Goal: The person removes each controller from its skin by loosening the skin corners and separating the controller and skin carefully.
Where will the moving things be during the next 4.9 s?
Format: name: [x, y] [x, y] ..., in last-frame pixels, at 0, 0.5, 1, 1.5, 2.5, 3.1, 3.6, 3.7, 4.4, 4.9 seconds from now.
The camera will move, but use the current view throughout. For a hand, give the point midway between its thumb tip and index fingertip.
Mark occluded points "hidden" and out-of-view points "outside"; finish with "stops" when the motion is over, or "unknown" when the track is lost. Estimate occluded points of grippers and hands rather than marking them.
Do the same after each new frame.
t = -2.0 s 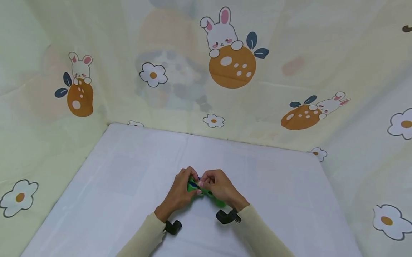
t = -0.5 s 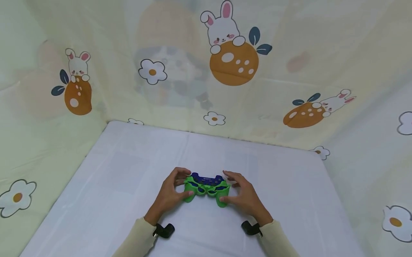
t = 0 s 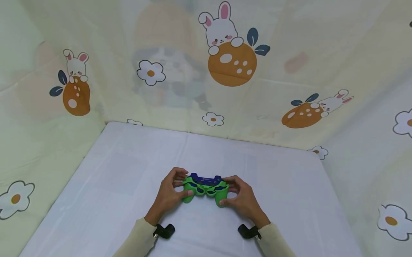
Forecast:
left hand: [198, 180] [198, 183] [196, 182] [191, 189] [189, 192] [189, 192] [189, 193] [189, 194] [187, 200] [187, 202]
right hand: [227, 189] [229, 192] [229, 189] [211, 176] [196, 175] stops

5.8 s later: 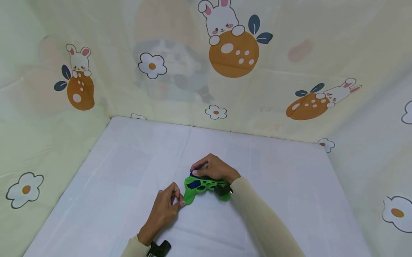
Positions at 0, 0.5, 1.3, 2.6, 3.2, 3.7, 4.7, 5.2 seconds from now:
left hand: [189, 197] [189, 199] [189, 201] [190, 199] [189, 198] [189, 196] [194, 186] [193, 188]
right hand: [199, 171] [199, 171] [198, 172] [195, 180] [195, 176] [195, 174] stops

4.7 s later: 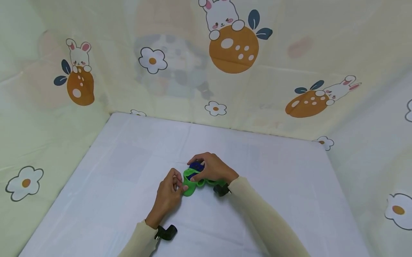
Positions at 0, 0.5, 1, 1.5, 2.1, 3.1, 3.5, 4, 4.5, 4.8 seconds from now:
left hand: [192, 182] [191, 183] [191, 185] [192, 188] [190, 174] [198, 172] [202, 174] stops
right hand: [197, 171] [197, 169] [197, 168] [198, 168] [198, 169] [199, 169] [201, 164] [202, 161] stops

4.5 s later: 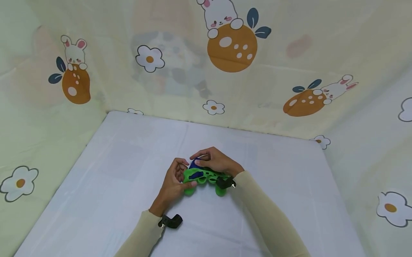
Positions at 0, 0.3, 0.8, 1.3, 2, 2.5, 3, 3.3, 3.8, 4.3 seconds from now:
left hand: [200, 172] [199, 172] [196, 169] [195, 175] [199, 180] [199, 176] [209, 165] [222, 167] [224, 172] [222, 171]
right hand: [200, 160] [201, 160] [202, 156] [202, 155] [203, 154] [211, 156] [225, 164] [228, 173] [228, 179] [228, 180]

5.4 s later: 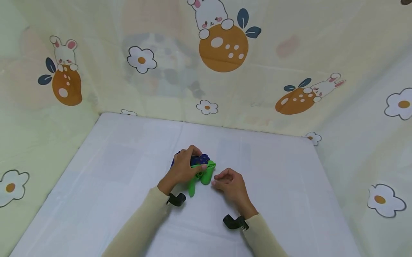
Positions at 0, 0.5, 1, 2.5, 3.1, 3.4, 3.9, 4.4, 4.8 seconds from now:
dark blue game controller: [195, 160] [193, 160] [193, 161] [188, 158] stops
green silicone controller skin: [201, 173] [200, 173] [200, 173] [199, 177] [201, 177] [202, 184] [200, 188] stops
left hand: [210, 159] [203, 159] [203, 162] [191, 157] [193, 170] [193, 173] [187, 177] [185, 184] [187, 185]
right hand: [222, 178] [216, 179] [216, 179] [229, 184] [226, 173] [229, 182] [225, 177] [199, 170] [196, 173]

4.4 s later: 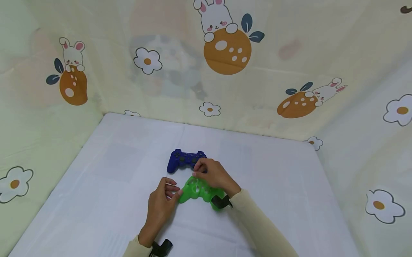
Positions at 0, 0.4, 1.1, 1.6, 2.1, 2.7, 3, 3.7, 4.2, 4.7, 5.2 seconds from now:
green silicone controller skin: [202, 190] [202, 191] [203, 193] [202, 191] [202, 192] [200, 191] [200, 189] [201, 189] [201, 189] [208, 182] [233, 169]
left hand: [187, 185] [188, 186] [190, 187] [189, 188] [189, 188] [188, 188] [187, 187] [192, 181] [192, 183] [198, 178] [221, 167]
right hand: [201, 172] [198, 174] [198, 178] [196, 174] [198, 177] [198, 177] [200, 174] [227, 180] [224, 192] [231, 185] [256, 172]

